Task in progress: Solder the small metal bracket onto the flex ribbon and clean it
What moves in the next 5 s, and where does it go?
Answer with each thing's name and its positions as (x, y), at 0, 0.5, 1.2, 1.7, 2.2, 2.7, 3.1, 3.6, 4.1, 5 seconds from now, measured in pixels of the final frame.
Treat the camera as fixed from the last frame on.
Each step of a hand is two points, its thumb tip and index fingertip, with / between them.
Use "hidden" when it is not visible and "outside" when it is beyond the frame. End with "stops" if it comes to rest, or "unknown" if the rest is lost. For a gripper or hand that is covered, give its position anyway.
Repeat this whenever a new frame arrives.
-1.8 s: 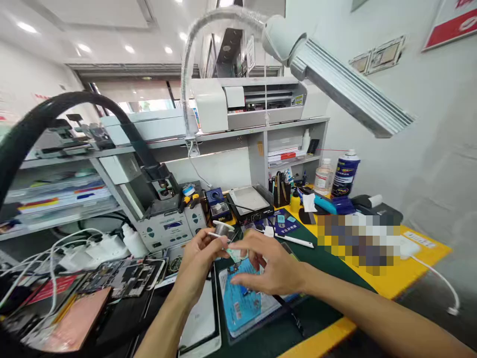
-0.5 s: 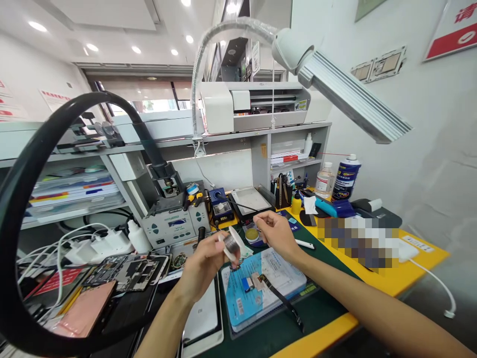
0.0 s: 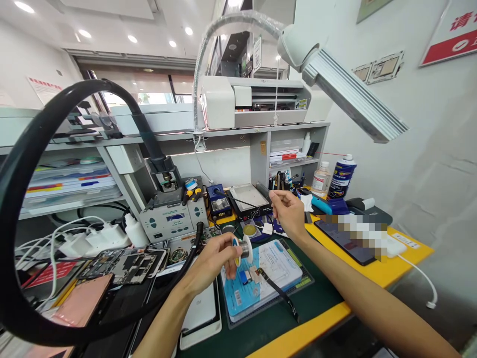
small white spool of solder wire: (242, 249) (241, 250) (209, 218) (210, 218) (239, 242) (255, 266) (261, 273) (213, 218) (212, 216) (247, 239)
left hand: (242, 247)/(240, 257) (244, 255)/(240, 252) (212, 222)/(208, 215) (213, 222)/(209, 215) (237, 256)/(241, 237) (253, 278)/(270, 254) (257, 289)/(276, 258) (220, 226)/(207, 208) (216, 218)/(208, 214) (245, 251)/(245, 226)
right hand: (272, 192)/(271, 194) (286, 188)/(283, 189) (265, 273)/(267, 272) (258, 284)/(262, 282) (299, 216)/(299, 221) (270, 179)/(269, 183) (253, 196)/(255, 200) (243, 216)/(247, 223) (246, 245)/(247, 251) (254, 217)/(255, 224)

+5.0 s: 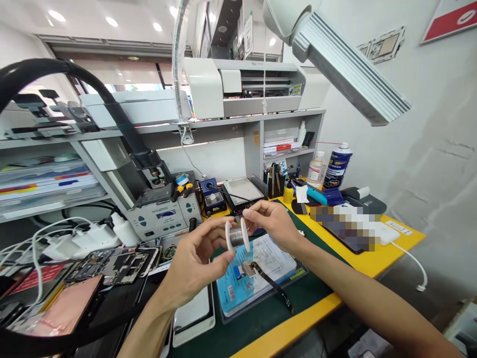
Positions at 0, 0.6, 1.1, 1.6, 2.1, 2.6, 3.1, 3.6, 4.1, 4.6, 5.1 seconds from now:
small white spool of solder wire: (236, 236) (221, 220) (228, 226) (241, 240) (244, 240) (238, 236) (234, 229) (227, 223) (218, 218) (227, 224) (213, 239)
left hand: (234, 249)/(235, 222) (216, 217)/(220, 226) (230, 237)/(224, 216) (232, 253)/(243, 224) (235, 255)/(244, 226) (237, 242)/(238, 233) (224, 227)/(233, 228) (217, 223)/(234, 227) (209, 220)/(221, 221) (218, 223)/(231, 224) (214, 230)/(213, 236)
right hand: (244, 212)/(246, 219) (241, 233)/(240, 236) (241, 233)/(238, 235) (242, 222)/(243, 226) (244, 221)/(246, 225) (241, 228)/(234, 230) (240, 230)/(240, 235) (239, 229)/(240, 237) (242, 223)/(243, 230) (236, 226)/(240, 234) (241, 223)/(244, 229)

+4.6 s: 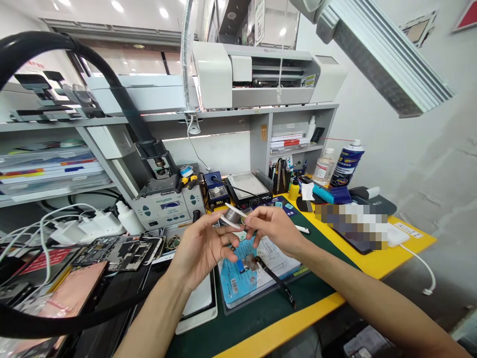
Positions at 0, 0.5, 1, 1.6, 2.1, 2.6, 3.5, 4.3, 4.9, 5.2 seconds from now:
small white spool of solder wire: (233, 217) (217, 231) (223, 237) (233, 236) (232, 234) (232, 234) (232, 234) (232, 234) hidden hidden
metal tweezers: hidden hidden hidden hidden hidden (220, 239) (217, 203) (256, 209) (248, 231) (248, 232)
left hand: (224, 215)/(237, 218) (219, 222)/(217, 228) (227, 226)/(222, 235) (239, 228)/(234, 224) (233, 223)/(228, 216) (219, 237)/(215, 229) (209, 217)/(209, 231) (246, 239)/(251, 248) (239, 227)/(241, 226) (240, 226)/(243, 228)
right hand: (242, 220)/(246, 228) (247, 217)/(250, 223) (246, 220)/(247, 226) (247, 212)/(247, 216) (248, 211)/(247, 210) (256, 205)/(252, 212) (249, 207)/(246, 216) (256, 215)/(249, 226) (249, 243)/(255, 254) (249, 245)/(253, 254)

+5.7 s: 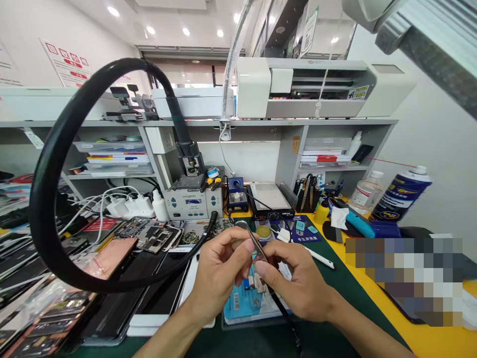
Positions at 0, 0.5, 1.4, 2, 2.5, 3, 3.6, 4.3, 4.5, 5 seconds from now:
small white spool of solder wire: hidden hidden (244, 243) (244, 240) (229, 233) hidden hidden hidden hidden hidden
metal tweezers: (259, 251) (270, 225) (296, 207) (309, 197) (307, 197) (307, 198) (305, 196) (282, 210) (271, 221) (261, 230)
green-stained white cloth: (256, 249) (256, 249) (256, 249) (256, 249) (256, 249) (256, 249) (254, 248) (249, 228) (252, 227) (256, 235)
left hand: (251, 240)/(255, 242) (252, 236)/(250, 240) (250, 240)/(246, 233) (249, 239)/(246, 231) (235, 232)/(232, 224) unknown
right hand: (258, 264)/(265, 277) (276, 228)/(270, 244) unknown

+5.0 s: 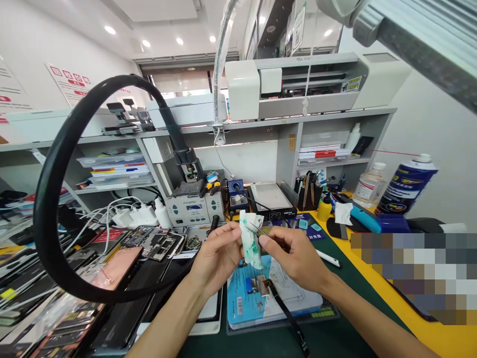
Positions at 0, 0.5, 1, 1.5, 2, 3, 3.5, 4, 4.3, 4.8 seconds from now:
metal tweezers: (259, 233) (261, 237) (258, 237) (257, 236) (268, 235) (267, 243) (265, 242) (267, 243) (266, 241) (262, 243)
green-stained white cloth: (251, 239) (251, 236) (242, 238) (252, 237) (244, 230) (239, 240) (232, 241) (228, 249) (226, 252) (229, 257)
left hand: (242, 229)/(244, 231) (245, 231)/(246, 227) (243, 230)/(243, 232) (240, 228)/(238, 233) (234, 219)/(234, 225) (241, 226)/(245, 227) (242, 228)/(244, 229) (245, 230)/(245, 231) (245, 232)/(244, 235) (244, 233)/(244, 242)
right hand: (261, 239)/(276, 258) (261, 241)/(279, 258) (258, 240)/(276, 259) (256, 239)/(267, 266) (263, 237)/(279, 257) (262, 246)/(266, 256) (261, 247)/(265, 256) (261, 247)/(273, 264) stops

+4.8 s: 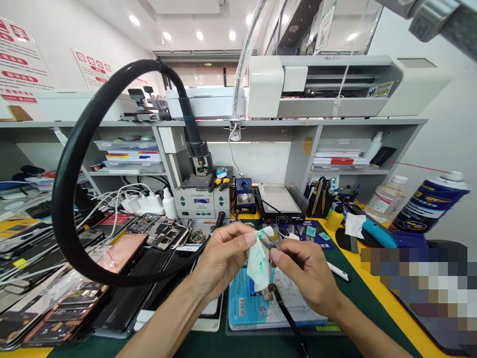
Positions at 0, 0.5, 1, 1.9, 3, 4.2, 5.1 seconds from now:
metal tweezers: (273, 246) (275, 249) (272, 252) (271, 254) (266, 252) (274, 260) (273, 256)
green-stained white cloth: (260, 259) (251, 251) (245, 256) (243, 261) (243, 261) (240, 261) (240, 254)
left hand: (257, 233)/(255, 243) (253, 232)/(249, 240) (247, 237)/(245, 244) (240, 245)/(241, 248) (245, 238)/(243, 244) (253, 240)/(249, 244) (248, 230)/(246, 238)
right hand: (272, 250)/(283, 273) (269, 250)/(289, 270) (265, 253)/(288, 272) (263, 256)/(288, 273) (264, 252)/(273, 281) (267, 248)/(273, 282) (268, 246)/(272, 277)

